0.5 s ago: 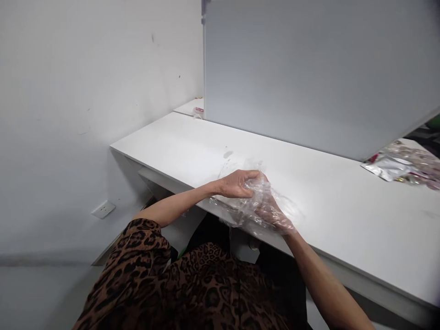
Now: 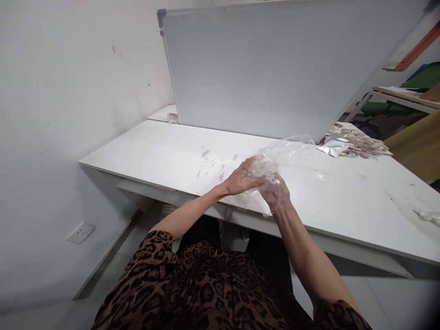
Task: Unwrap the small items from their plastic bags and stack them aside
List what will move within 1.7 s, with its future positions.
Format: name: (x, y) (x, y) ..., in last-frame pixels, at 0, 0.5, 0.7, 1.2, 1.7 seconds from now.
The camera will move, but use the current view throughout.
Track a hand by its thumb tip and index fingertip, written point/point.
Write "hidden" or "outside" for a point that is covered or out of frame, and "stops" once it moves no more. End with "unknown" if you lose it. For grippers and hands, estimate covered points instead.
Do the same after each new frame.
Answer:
crumpled clear plastic bag: (268, 174) (265, 176) (246, 176) (128, 138) hidden
left hand: (265, 180)/(262, 157) (252, 180)/(243, 156) (236, 170)/(250, 172) (139, 145)/(104, 139) (172, 135)/(160, 122)
right hand: (269, 167)/(257, 164) (265, 168)/(273, 156) (250, 175)/(253, 161) (247, 197)/(250, 181) (245, 196)/(245, 186)

